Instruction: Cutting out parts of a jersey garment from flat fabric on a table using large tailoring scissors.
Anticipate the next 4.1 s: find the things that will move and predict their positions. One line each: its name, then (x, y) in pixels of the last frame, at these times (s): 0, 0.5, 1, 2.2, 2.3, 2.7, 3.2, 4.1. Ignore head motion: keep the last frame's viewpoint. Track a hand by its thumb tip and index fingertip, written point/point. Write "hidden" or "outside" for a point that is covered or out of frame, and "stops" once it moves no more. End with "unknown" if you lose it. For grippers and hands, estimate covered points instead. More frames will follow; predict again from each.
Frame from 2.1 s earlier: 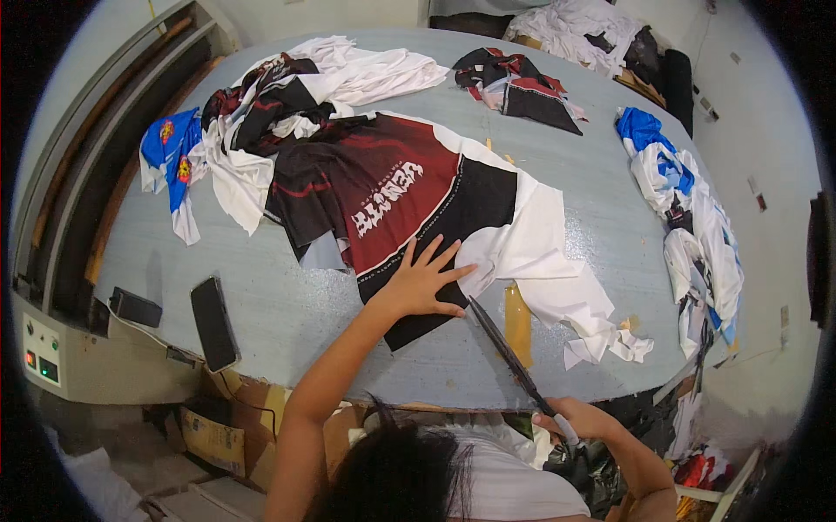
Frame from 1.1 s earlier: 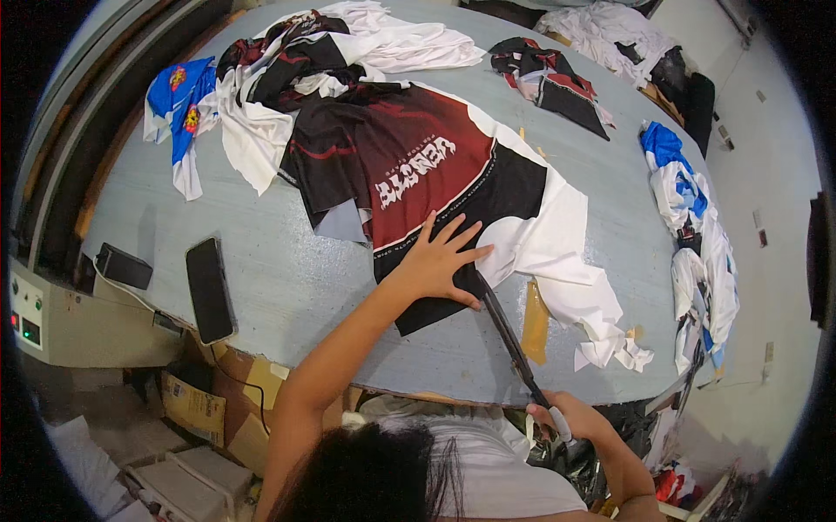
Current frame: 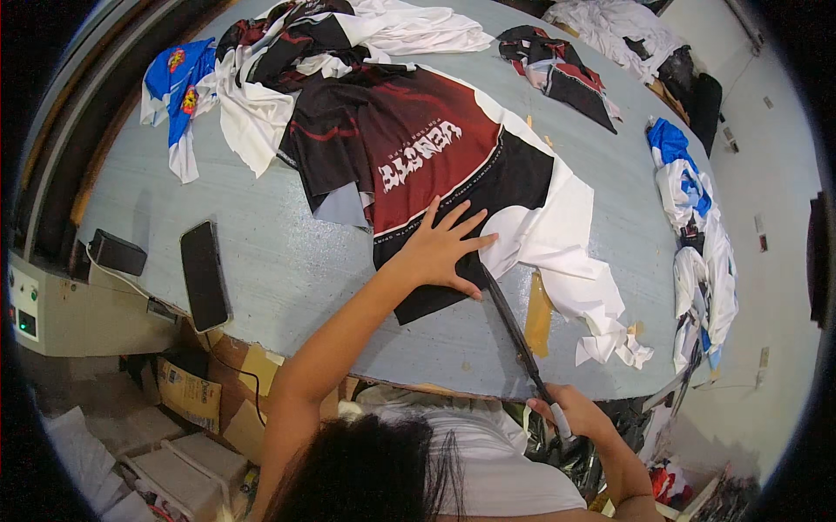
large tailoring scissors: (528, 359) (526, 364) (509, 362) (501, 357) (501, 359) (500, 367) (565, 341) (602, 340)
maroon and black printed jersey fabric with white lettering and margins: hidden (430, 171) (432, 170) hidden hidden (429, 172) (442, 173) (444, 196)
right hand: (528, 402)/(547, 410) (526, 405)/(541, 415) (504, 400)/(521, 417) (489, 393)/(509, 414) (488, 395)/(508, 416) (497, 407)/(505, 421) (544, 396)/(547, 394) (582, 365)/(574, 372)

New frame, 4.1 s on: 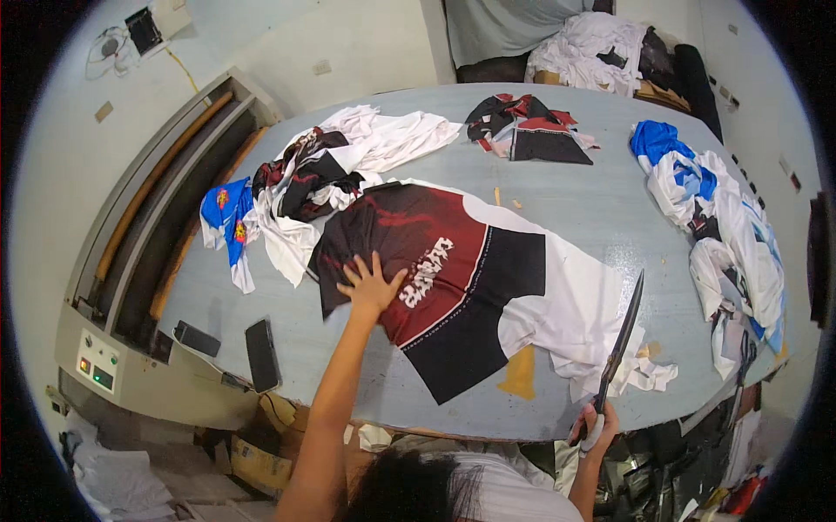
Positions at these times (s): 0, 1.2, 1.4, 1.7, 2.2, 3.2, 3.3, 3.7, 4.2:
large tailoring scissors: (610, 371) (624, 359) (603, 361) (570, 377) (575, 393) (587, 388) (587, 382) (605, 360) (605, 354)
maroon and black printed jersey fabric with white lettering and margins: (441, 277) (483, 305) (456, 313) (446, 309) (449, 314) (439, 317) (436, 316) hidden hidden
left hand: (404, 274)/(371, 255) (542, 253)/(542, 230) (489, 256)/(480, 235) (534, 309)/(522, 269) (534, 319)/(532, 293) (511, 340)/(529, 309) (510, 341)/(529, 308) unknown
right hand: (590, 400)/(587, 409) (602, 384)/(600, 386) (583, 394)/(584, 396) (566, 427)/(569, 426) (575, 445)/(580, 443) (603, 432)/(611, 427) (608, 422)/(617, 416) (633, 399)/(643, 389) (636, 391)/(643, 377)

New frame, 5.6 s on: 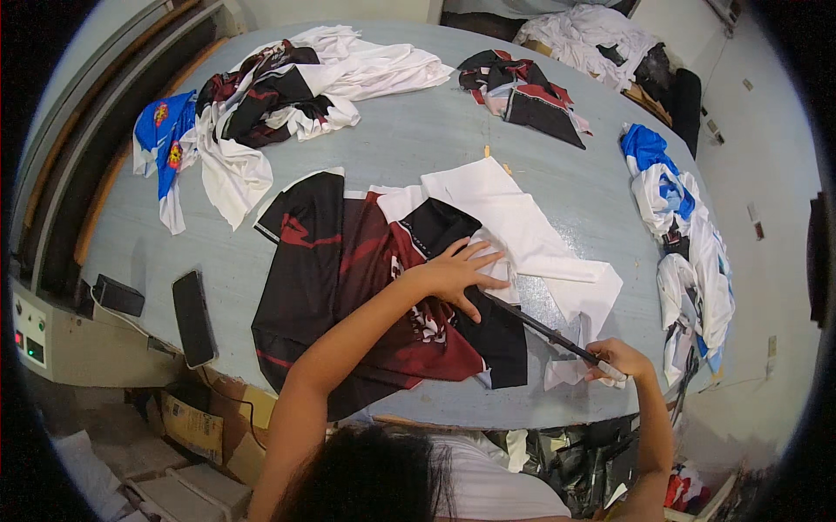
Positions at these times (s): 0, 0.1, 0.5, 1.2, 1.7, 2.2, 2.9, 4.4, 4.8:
large tailoring scissors: (559, 339) (559, 340) (559, 337) (554, 345) (553, 350) (550, 353) (546, 361) (530, 356) (530, 354)
right hand: (585, 381)/(591, 370) (584, 380)/(590, 369) (586, 378)/(591, 366) (580, 382)/(589, 378) (576, 389)/(587, 387) (568, 391)/(577, 392) (559, 397)/(565, 398) (539, 393)/(552, 396) (536, 387)/(553, 393)

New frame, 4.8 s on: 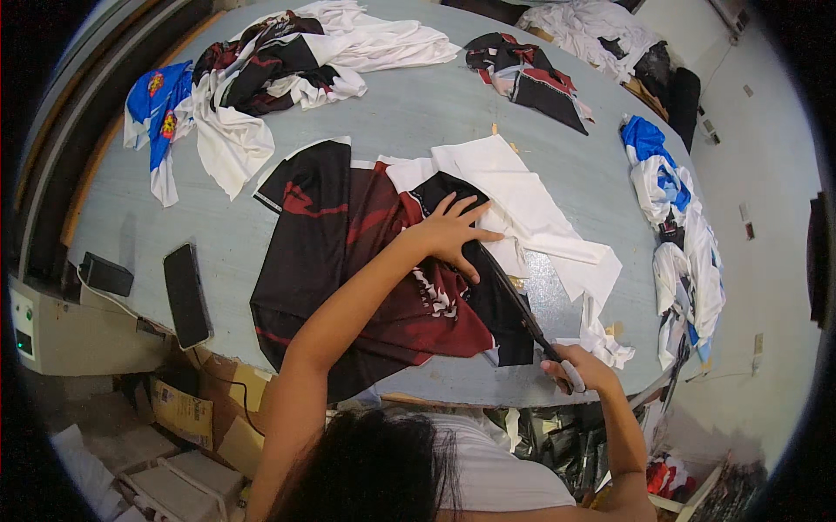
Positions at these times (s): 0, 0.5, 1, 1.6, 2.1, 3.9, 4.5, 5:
large tailoring scissors: (534, 331) (533, 333) (534, 335) (529, 331) (520, 323) (505, 306) stops
right hand: (541, 365)/(556, 372) (539, 367)/(554, 377) (537, 369)/(550, 378) (527, 364)/(543, 373) (516, 357)/(534, 366) (499, 338)/(523, 360) (496, 335)/(518, 353) (496, 334)/(519, 350)

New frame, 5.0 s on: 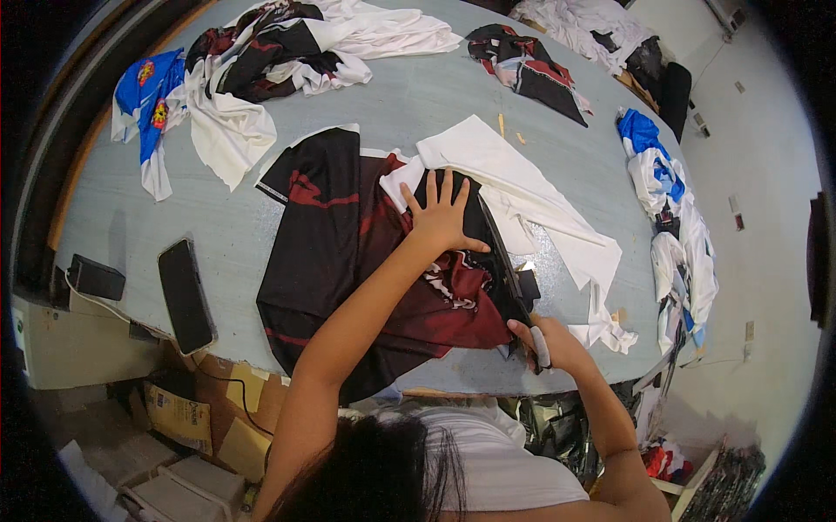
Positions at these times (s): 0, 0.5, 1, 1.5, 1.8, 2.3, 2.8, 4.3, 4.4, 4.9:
large tailoring scissors: (515, 290) (513, 289) (506, 283) (504, 283) (504, 288) (495, 277) (488, 277) (559, 325) (570, 331) (583, 346)
maroon and black printed jersey fabric with white lettering and margins: (413, 264) (408, 260) (408, 262) (409, 265) (405, 264) (407, 262) (404, 265) (390, 261) (391, 261) (427, 261)
left hand: (484, 254)/(461, 181) (469, 236)/(469, 184) (471, 239)/(466, 183) (473, 242)/(460, 181) (470, 225)/(463, 179) (468, 236)/(466, 182) (469, 238)/(463, 180) (523, 214)/(507, 183) (551, 228)/(540, 202) (493, 251)/(492, 203)
right hand: (509, 323)/(531, 339) (508, 322)/(528, 343) (499, 313)/(518, 340) (499, 314)/(513, 338) (502, 316)/(514, 346) (489, 314)/(503, 341) (479, 304)/(492, 336) (568, 356)/(541, 368) (577, 368)/(552, 376) (581, 393)/(568, 392)

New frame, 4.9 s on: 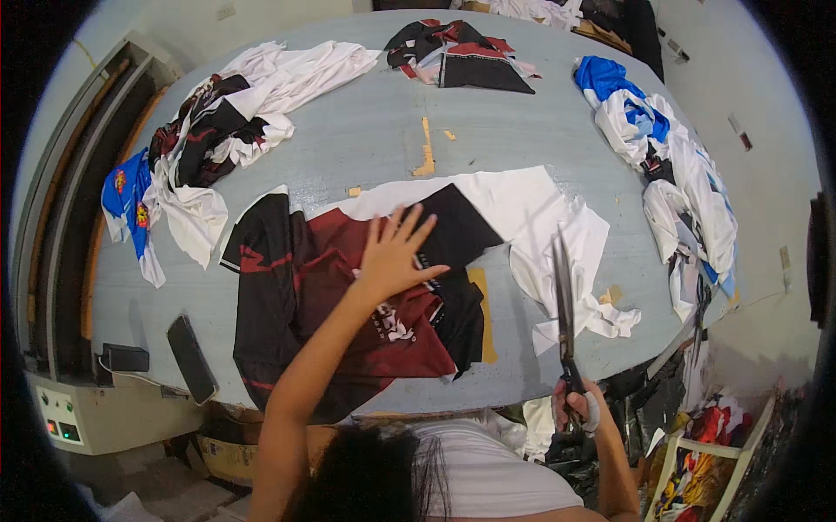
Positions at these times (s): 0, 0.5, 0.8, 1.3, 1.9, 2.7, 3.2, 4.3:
large tailoring scissors: (567, 342) (538, 343) (539, 338) (536, 320) (533, 314) (519, 296) (508, 277) (482, 241)
left hand: (444, 263)/(432, 214) (478, 255)/(467, 214) (474, 242)/(461, 215) (478, 265)/(436, 203) unknown
right hand: (568, 396)/(559, 394) (548, 385)/(552, 393) (550, 382)/(559, 385) (547, 358)/(557, 366) (542, 357)/(558, 364) (521, 331)/(549, 346) (513, 316)/(544, 336) (484, 267)/(521, 298)

